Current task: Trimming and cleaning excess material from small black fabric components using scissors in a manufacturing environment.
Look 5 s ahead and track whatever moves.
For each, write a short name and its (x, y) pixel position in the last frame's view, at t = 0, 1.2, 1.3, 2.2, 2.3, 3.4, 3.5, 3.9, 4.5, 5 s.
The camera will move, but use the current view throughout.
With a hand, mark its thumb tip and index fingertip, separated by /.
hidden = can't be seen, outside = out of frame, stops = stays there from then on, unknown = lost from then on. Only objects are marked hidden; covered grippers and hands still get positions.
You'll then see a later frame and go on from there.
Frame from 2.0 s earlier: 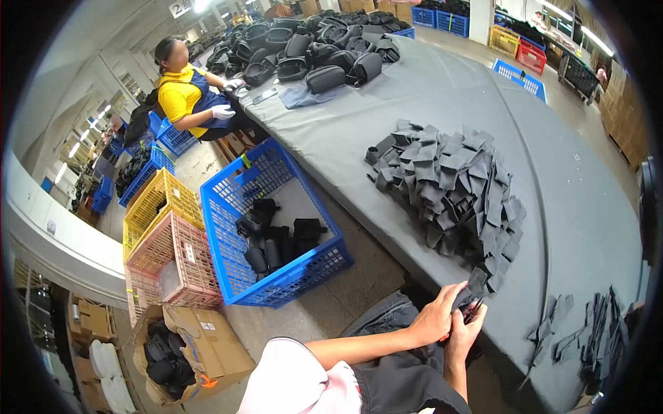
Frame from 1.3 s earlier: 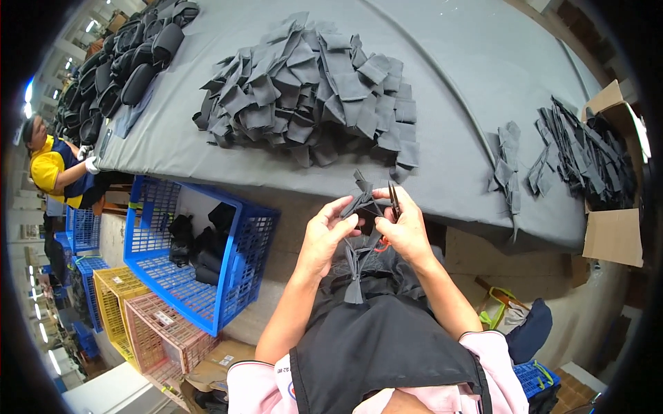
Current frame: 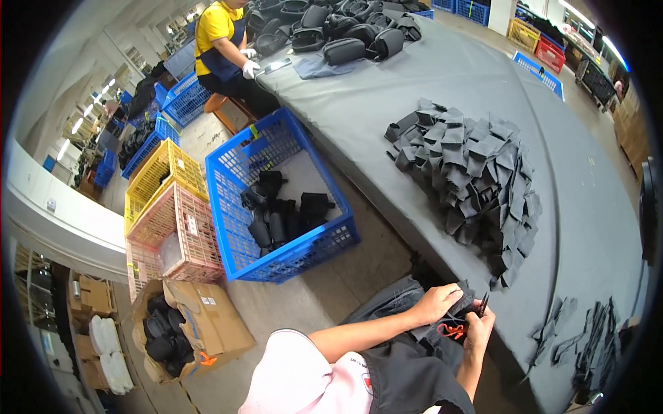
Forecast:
thread snips with orange loops: (483, 307) (471, 313) (468, 312) (462, 316) (455, 311) (445, 314) (443, 315) (439, 317) (445, 314) (431, 351)
black and gray sewn fabric strip: (459, 303) (450, 313) (448, 316) (433, 305) (432, 304) (425, 309) (424, 310) (422, 312) (423, 314) (431, 316)
left hand: (462, 292)/(456, 296) (458, 294)/(450, 302) (457, 296)/(448, 308) (439, 285)/(439, 291) (438, 286)/(438, 293) (438, 294)/(437, 303) (438, 295)/(437, 304) (440, 300)/(437, 310) (436, 298)/(434, 309) (440, 295)/(436, 304)
right hand: (468, 316)/(469, 303) (460, 306)/(465, 305) (461, 306)/(465, 307) (453, 318)/(464, 302) (450, 317)/(460, 301) (447, 322)/(452, 309) (447, 323)/(451, 311) (447, 325)/(448, 315) (448, 322)/(455, 310) (432, 345)/(435, 329)

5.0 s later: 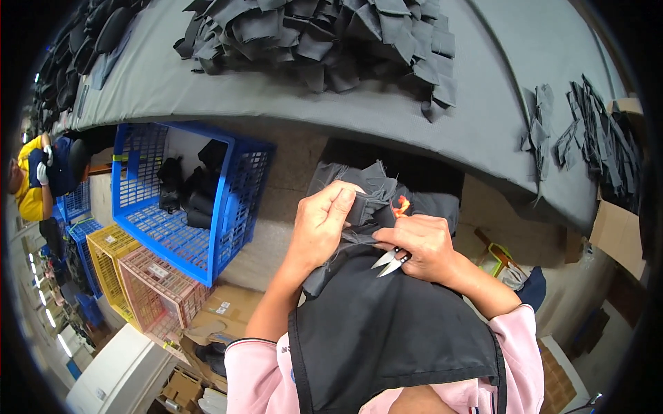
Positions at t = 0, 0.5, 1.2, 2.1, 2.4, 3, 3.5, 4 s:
thread snips with orange loops: (395, 259) (403, 216) (398, 194) (400, 188) (401, 184) (400, 187) (390, 188) (396, 182)
black and gray sewn fabric strip: (363, 217) (360, 202) (361, 189) (364, 182) (365, 179) (367, 180) (361, 180) (361, 177)
left hand: (351, 188)/(361, 196) (345, 175)/(347, 181) (341, 167)/(341, 174) (347, 167)/(347, 166) (350, 167)/(349, 166) (351, 168)/(351, 165) (346, 165)/(346, 158) (136, 154)/(150, 124)
right hand: (393, 245)/(379, 232) (379, 214)/(376, 210) (380, 194)/(377, 198) (377, 185)/(371, 184) (380, 181)/(373, 182) (380, 182)/(374, 183) (372, 179)/(374, 184) (371, 180)/(392, 192)

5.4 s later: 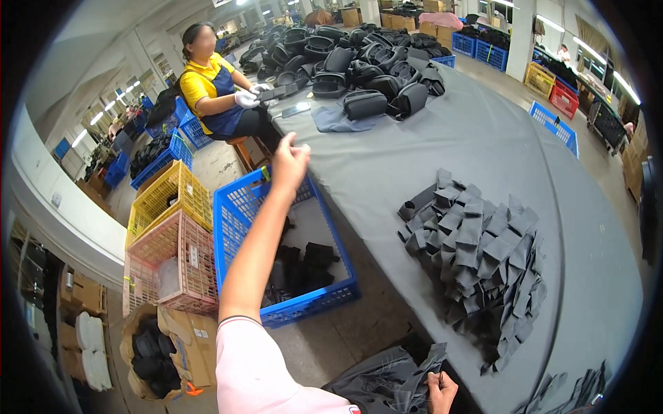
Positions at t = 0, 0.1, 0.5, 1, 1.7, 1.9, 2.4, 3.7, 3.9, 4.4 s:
thread snips with orange loops: (439, 382) (441, 384) (440, 392) (439, 384) (437, 394) (436, 394) (439, 400) (448, 404) (450, 407) (455, 399)
black and gray sewn fabric strip: (425, 373) (427, 374) (425, 380) (422, 372) (421, 382) (421, 383) (425, 390) (452, 390) (445, 395) (442, 390)
black and gray sewn fabric strip: (276, 93) (276, 93) (276, 93) (395, 167) (424, 186) (441, 192) (476, 210) hidden hidden hidden
left hand: (308, 148)/(294, 135) (321, 163)/(306, 142) (344, 184)/(347, 159) (358, 178)/(359, 165) (394, 191)/(394, 194) (404, 196)/(403, 199) (440, 202)/(424, 194) (444, 411)/(456, 369) (440, 399)/(454, 374) (444, 391)/(451, 377)
right hand: (433, 372)/(433, 380) (434, 375)/(433, 383) (431, 381)/(432, 390) (430, 376)/(431, 379) (426, 386)/(428, 392) (426, 386)/(428, 392) (430, 391)/(432, 400) (445, 401)/(454, 396) (443, 404)/(451, 399) (451, 392)/(457, 390)

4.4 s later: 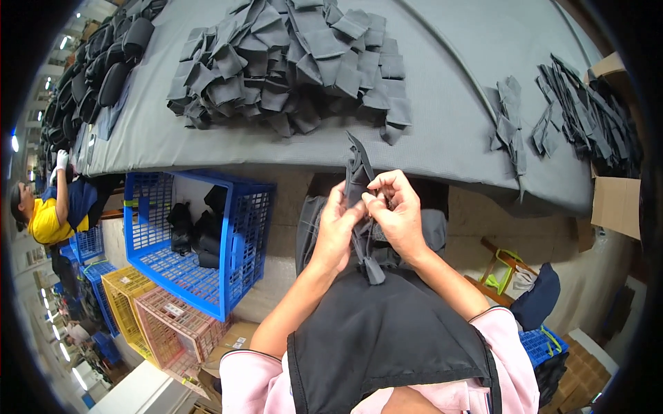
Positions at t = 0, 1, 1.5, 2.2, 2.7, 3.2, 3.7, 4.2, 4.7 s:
thread snips with orange loops: (385, 199) (363, 195) (373, 197) (372, 221) (369, 235) (364, 271) (377, 223) (373, 236) (369, 232)
black and gray sewn fabric strip: (359, 202) (341, 202) (338, 230) (338, 234) (335, 241) (339, 232) (350, 222) (341, 210) (337, 204)
left hand: (363, 201)/(358, 180) (336, 203)/(334, 179) (326, 200)/(344, 205) (332, 205)/(335, 222) (330, 208)/(337, 223) (330, 218)/(341, 219) (349, 243)/(343, 209) (347, 233)/(329, 202) (344, 229)/(320, 198)
right hand: (370, 196)/(374, 188) (342, 202)/(355, 185) (363, 221)/(356, 207) (368, 230)/(370, 205) (365, 247)/(366, 221) (370, 255)/(366, 249) (370, 222)/(364, 215) (380, 245)/(377, 224) (375, 242)/(373, 222)

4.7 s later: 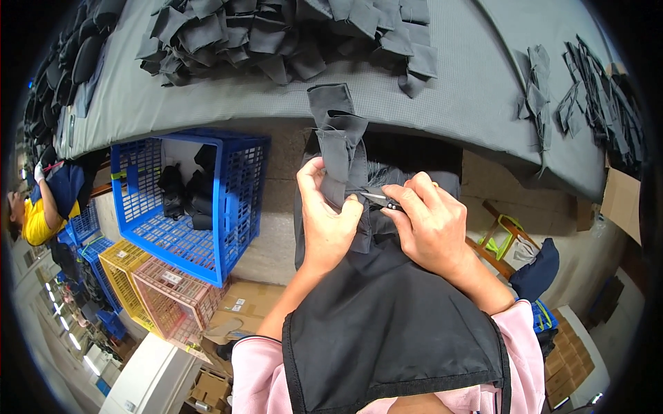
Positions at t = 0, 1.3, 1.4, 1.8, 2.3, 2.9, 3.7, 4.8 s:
thread snips with orange loops: (384, 202) (395, 197) (391, 205) (374, 218) (369, 224) (366, 224) (384, 210) (393, 202)
black and gray sewn fabric strip: (344, 166) (347, 158) (344, 157) (322, 153) (331, 155) (334, 157) (338, 169) (338, 179)
left hand: (353, 196)/(324, 158) (331, 161)/(352, 157) (324, 161)/(352, 155) (300, 149)/(329, 132) (310, 152)/(333, 142) (311, 154)/(334, 144) (319, 166)/(337, 158) (313, 167)/(333, 161)
right hand: (391, 213)/(391, 191) (375, 193)/(367, 181) (364, 198)/(357, 191) (371, 225)/(378, 206) (372, 228)/(379, 215) (371, 230)/(375, 218) (376, 214)/(388, 200) (387, 208)/(398, 195)

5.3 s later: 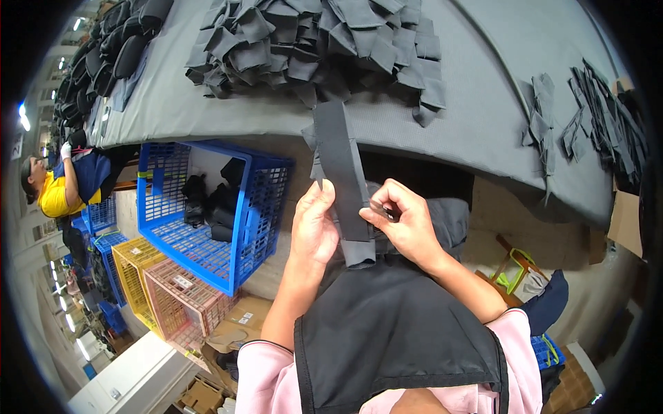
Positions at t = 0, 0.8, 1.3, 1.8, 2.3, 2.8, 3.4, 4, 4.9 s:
thread snips with orange loops: (386, 212) (352, 221) (348, 229) (346, 231) (369, 224) (391, 217) (405, 188) (403, 190) (388, 198)
black and gray sewn fabric strip: (342, 182) (345, 193) (350, 193) (353, 195) (362, 191) (352, 212) (362, 209) (365, 211) (369, 217)
left hand: (325, 181)/(342, 174) (355, 199)/(362, 210) (372, 202)/(382, 201) (371, 203)/(373, 210) (347, 200)/(368, 202) (325, 190)/(372, 178) (334, 185)/(375, 185) (345, 191)/(379, 193) (359, 203)/(383, 199)
right hand: (362, 214)/(378, 210) (367, 225)/(363, 209) (358, 235)/(357, 216) (357, 239)/(357, 222) (354, 227)/(364, 200) (371, 234)/(369, 216) (407, 199)/(413, 177) (409, 198)/(413, 180) (393, 204)/(394, 188)

